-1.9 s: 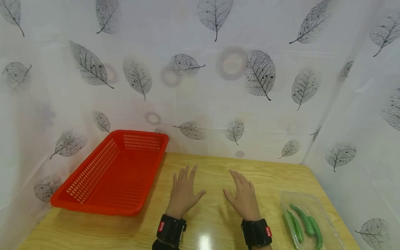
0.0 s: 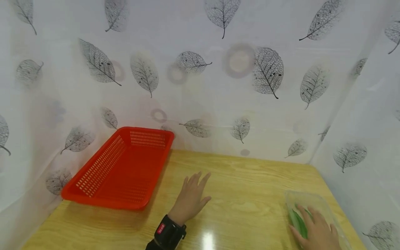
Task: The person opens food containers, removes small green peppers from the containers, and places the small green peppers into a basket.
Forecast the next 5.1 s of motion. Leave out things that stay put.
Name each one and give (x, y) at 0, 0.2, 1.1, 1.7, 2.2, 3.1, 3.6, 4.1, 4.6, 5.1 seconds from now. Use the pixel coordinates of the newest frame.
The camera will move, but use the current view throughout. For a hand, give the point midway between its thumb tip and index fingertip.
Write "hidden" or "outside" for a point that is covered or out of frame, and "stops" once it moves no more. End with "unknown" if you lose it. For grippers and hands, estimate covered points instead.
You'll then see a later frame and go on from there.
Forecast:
clear plastic clamshell container: (314, 221) (312, 219) (272, 197) (230, 188) (222, 190) (221, 191) (218, 193) (214, 192) (217, 185) (212, 186)
left hand: (210, 186) (209, 187) (211, 188) (212, 190) (212, 194) (205, 190) (211, 191) (223, 210) (205, 195) (193, 184)
right hand: (293, 217) (290, 217) (256, 204) (225, 202) (216, 204) (228, 206) (224, 206) (227, 193) (228, 198) (215, 209)

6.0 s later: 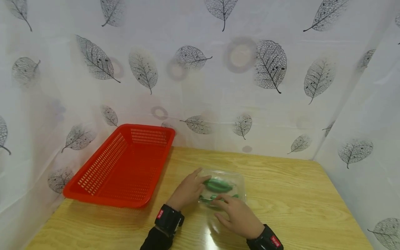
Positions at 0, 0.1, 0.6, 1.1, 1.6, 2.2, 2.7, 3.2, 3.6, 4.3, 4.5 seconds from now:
left hand: (207, 181) (207, 179) (198, 178) (200, 187) (207, 188) (206, 185) (207, 185) (208, 192) (208, 196) (207, 198) (206, 199)
right hand: (211, 210) (213, 211) (200, 201) (199, 198) (204, 195) (205, 194) (207, 194) stops

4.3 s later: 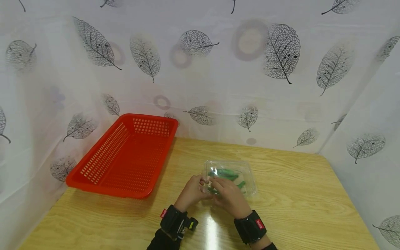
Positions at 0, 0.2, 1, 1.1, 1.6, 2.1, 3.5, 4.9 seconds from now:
left hand: (211, 191) (210, 192) (212, 195) (212, 195) (211, 194) (209, 188) (207, 186) (206, 185)
right hand: (211, 189) (211, 190) (213, 186) (212, 187) (214, 186) (216, 185) (233, 189) (237, 190)

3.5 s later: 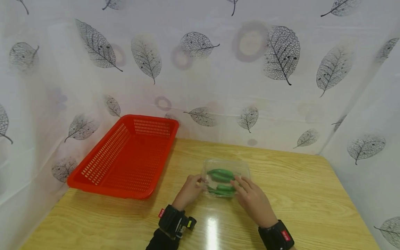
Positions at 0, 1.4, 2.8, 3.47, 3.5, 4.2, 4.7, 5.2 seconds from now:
right hand: (233, 190) (238, 191) (246, 145) (244, 153) (244, 154) (245, 166) (239, 173) (233, 205)

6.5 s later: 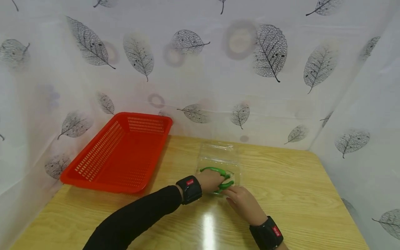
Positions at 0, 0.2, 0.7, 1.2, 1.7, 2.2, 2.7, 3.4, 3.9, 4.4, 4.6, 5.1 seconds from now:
small green pepper: (226, 185) (226, 185) (225, 185) (224, 185) (224, 185) (223, 184) (222, 184) (223, 181) (217, 174) (196, 159) (185, 149) (160, 133)
left hand: (219, 189) (219, 190) (220, 189) (219, 187) (218, 186) (216, 186) (216, 186) (219, 185) (211, 176) (192, 163) (182, 154) (158, 138)

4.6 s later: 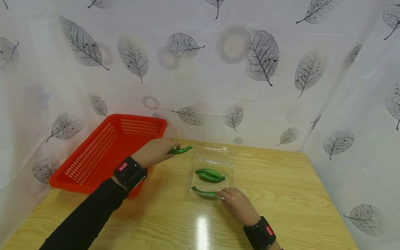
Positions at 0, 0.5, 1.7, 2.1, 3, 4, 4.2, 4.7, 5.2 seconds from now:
small green pepper: (180, 151) (155, 135) (143, 143) (147, 148) (148, 152) (145, 154) stops
left hand: (177, 156) (153, 140) (138, 149) (141, 153) (143, 157) (144, 154) (146, 149) (159, 144) (193, 170)

